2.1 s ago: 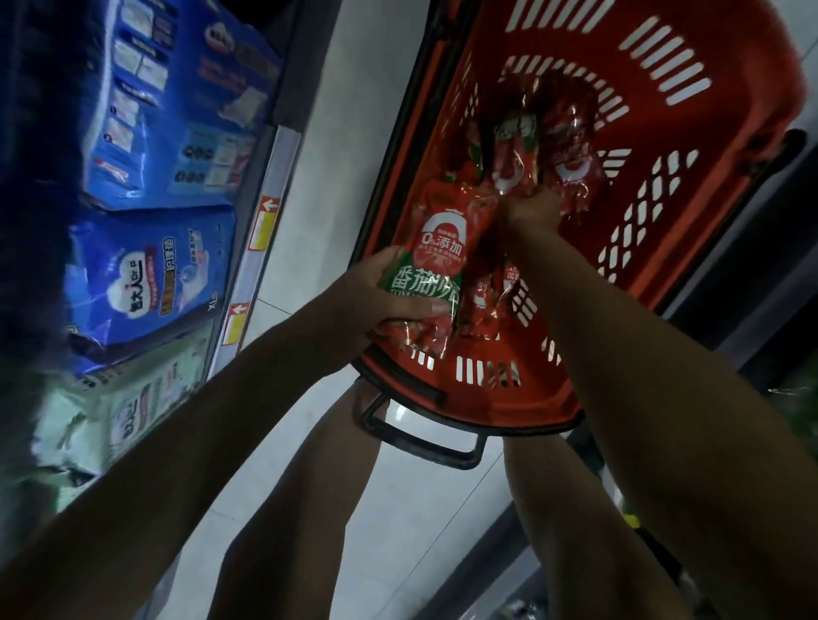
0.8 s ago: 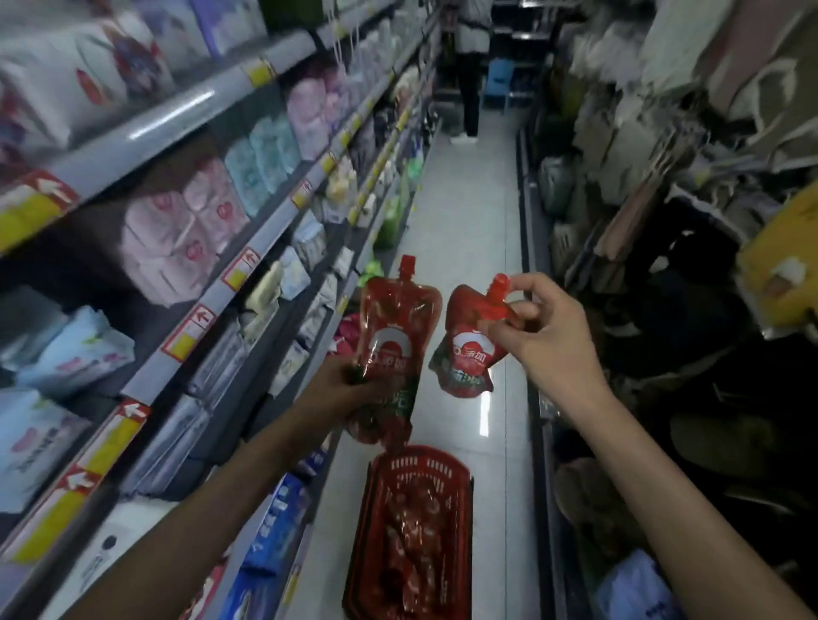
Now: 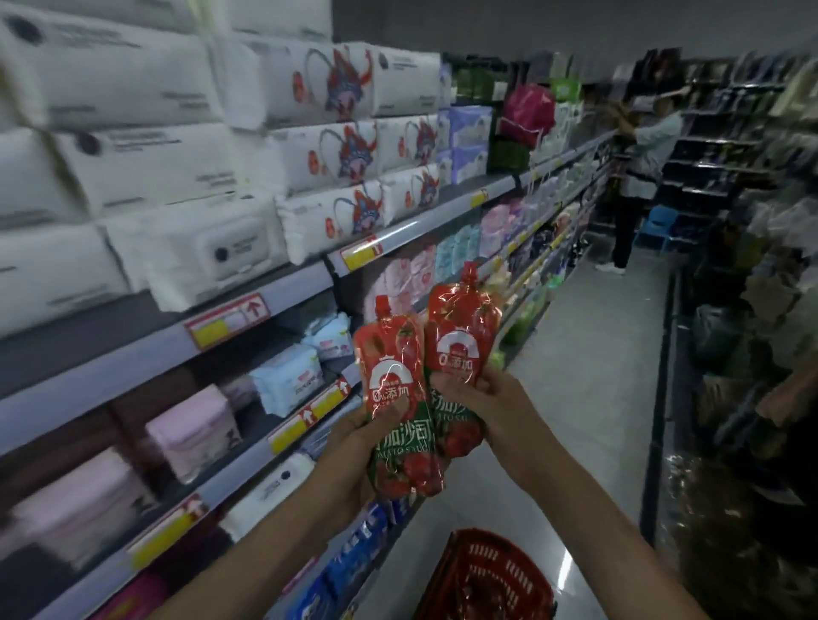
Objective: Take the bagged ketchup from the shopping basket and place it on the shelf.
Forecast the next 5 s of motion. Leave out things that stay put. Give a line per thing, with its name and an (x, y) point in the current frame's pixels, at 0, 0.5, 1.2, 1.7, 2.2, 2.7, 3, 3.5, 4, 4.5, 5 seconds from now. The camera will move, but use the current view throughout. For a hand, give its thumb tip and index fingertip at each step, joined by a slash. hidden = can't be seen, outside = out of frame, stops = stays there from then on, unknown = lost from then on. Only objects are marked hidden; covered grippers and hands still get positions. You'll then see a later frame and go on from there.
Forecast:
red and green ketchup pouch: (397, 399) (61, 529) hidden hidden hidden hidden hidden hidden hidden hidden hidden
red and green ketchup pouch: (458, 364) (222, 414) hidden hidden hidden hidden hidden hidden hidden hidden hidden
left hand: (407, 406)/(418, 406) (114, 557)/(109, 518) unknown
right hand: (432, 377)/(435, 361) (197, 457)/(210, 429) unknown

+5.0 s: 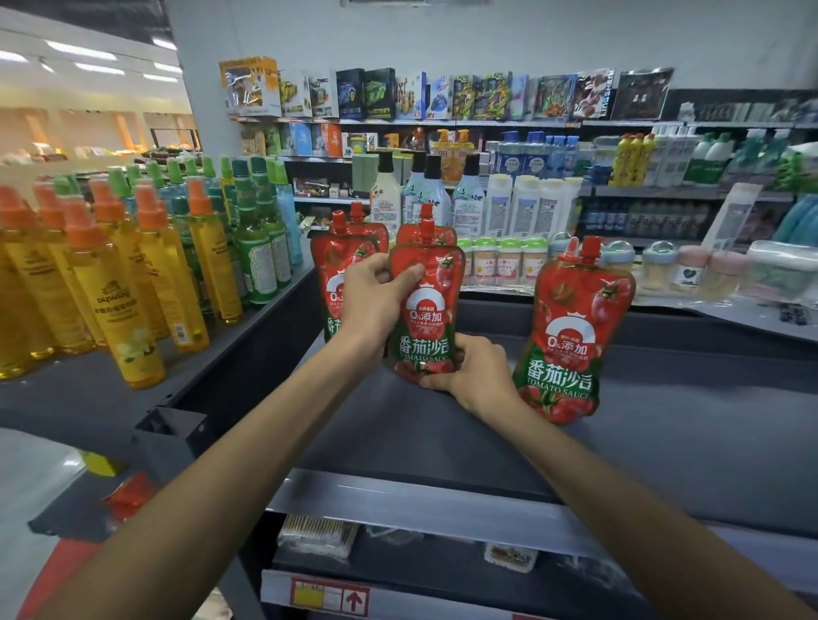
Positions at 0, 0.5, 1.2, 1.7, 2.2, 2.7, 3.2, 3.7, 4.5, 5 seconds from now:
red and green ketchup pouch: (426, 309) (425, 306) (428, 288) (435, 299) (422, 276) (422, 292) (434, 302) (421, 301) stops
left hand: (420, 269)/(416, 266) (422, 378)/(402, 340) (421, 364)/(423, 361) (419, 346)/(435, 356) (425, 325)/(434, 327) (436, 323)/(433, 319) (431, 336)/(424, 319) (400, 392)/(399, 360) (415, 366)/(396, 334) (376, 346)/(303, 316)
right hand: (412, 380)/(425, 350) (425, 359)/(429, 346) (442, 337)/(436, 336) (453, 349)/(441, 346) (465, 362)/(455, 323) (446, 384)/(452, 338) (422, 307)/(431, 284) (413, 309)/(423, 285) (425, 350)/(445, 335) (405, 355)/(441, 333)

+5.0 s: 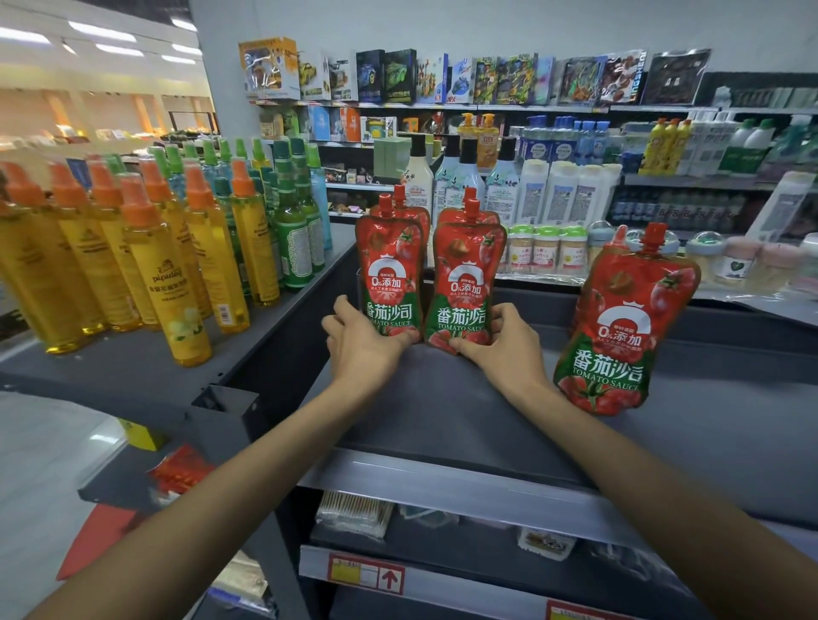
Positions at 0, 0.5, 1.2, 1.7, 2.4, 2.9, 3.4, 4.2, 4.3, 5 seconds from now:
red and green ketchup pouch: (625, 330) (625, 330) (625, 330) (625, 330) (630, 330) (628, 332) (522, 332) (379, 301) (378, 304) (379, 297)
left hand: (418, 331)/(343, 299) (417, 327)/(362, 295) (415, 327)/(365, 310) (416, 327)/(366, 311) (584, 385)/(553, 334) (599, 397)/(592, 359) (501, 399)/(495, 357) (374, 340)/(362, 320) (370, 337)/(357, 317) (374, 325)/(355, 315)
right hand: (446, 341)/(481, 320) (451, 339)/(484, 323) (449, 348)/(481, 324) (451, 349)/(484, 323) (619, 391)/(663, 382) (612, 345)/(619, 324) (522, 322)/(517, 310) (379, 311)/(384, 296) (383, 327)/(390, 308) (391, 356)/(409, 336)

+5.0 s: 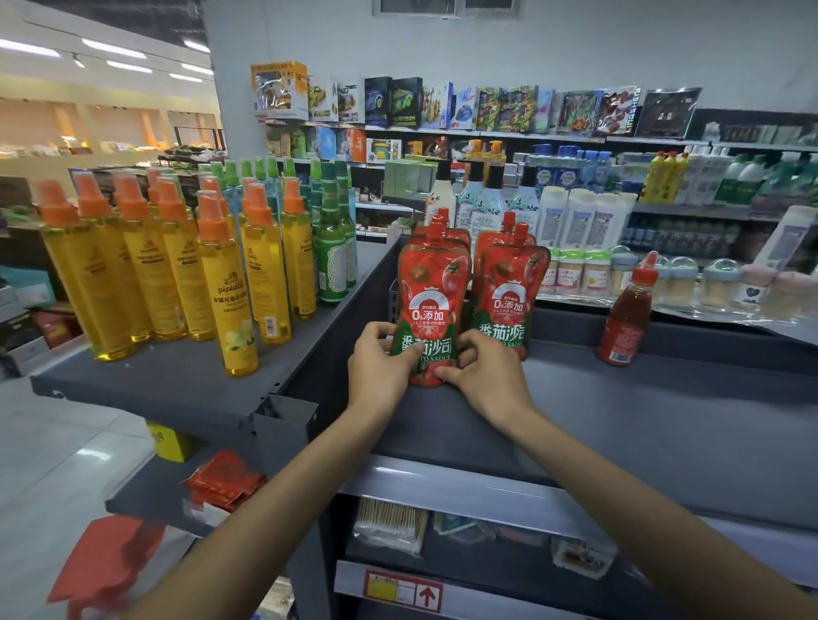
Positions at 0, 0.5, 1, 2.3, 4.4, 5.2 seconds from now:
left hand: (420, 340)/(402, 330) (418, 345)/(402, 326) (429, 339)/(404, 314) (427, 324)/(403, 303) outside outside
right hand: (434, 371)/(451, 352) (433, 367)/(451, 350) (430, 360)/(447, 346) (438, 345)/(453, 325) unknown

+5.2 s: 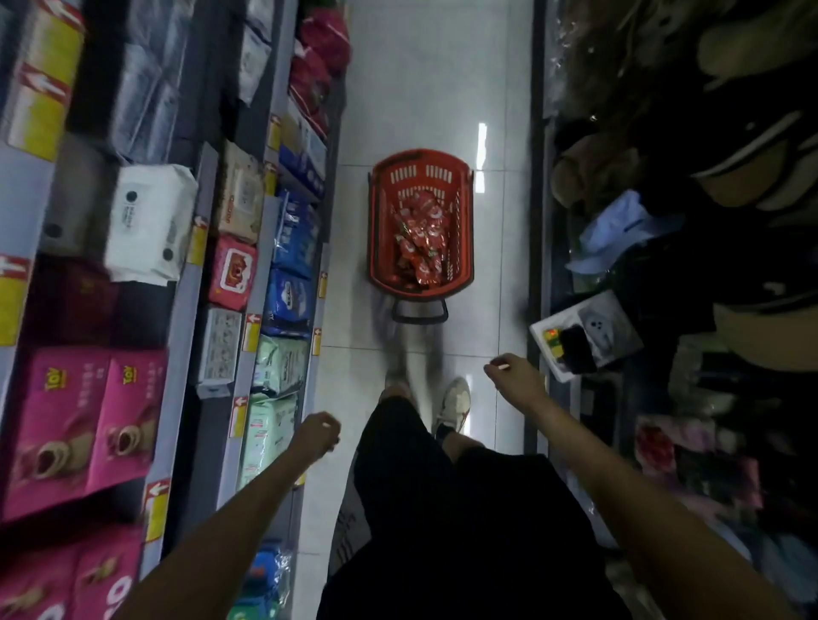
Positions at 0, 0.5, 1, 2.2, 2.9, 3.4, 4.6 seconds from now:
red and green ketchup pouch: hidden hidden (418, 257) (424, 239) (398, 264) (390, 248) outside
red and green ketchup pouch: hidden hidden (402, 240) (402, 240) (402, 240) (406, 224) outside
left hand: (328, 430)/(332, 440) (337, 306)/(339, 308) (383, 237)/(371, 223) (421, 252)/(423, 235) (408, 258)/(402, 266) (403, 243)/(393, 249) outside
right hand: (486, 370)/(490, 373) (432, 262)/(435, 268) (413, 260)/(424, 263) (431, 233)/(421, 232) (417, 267)/(401, 246) (418, 222)/(405, 215) outside

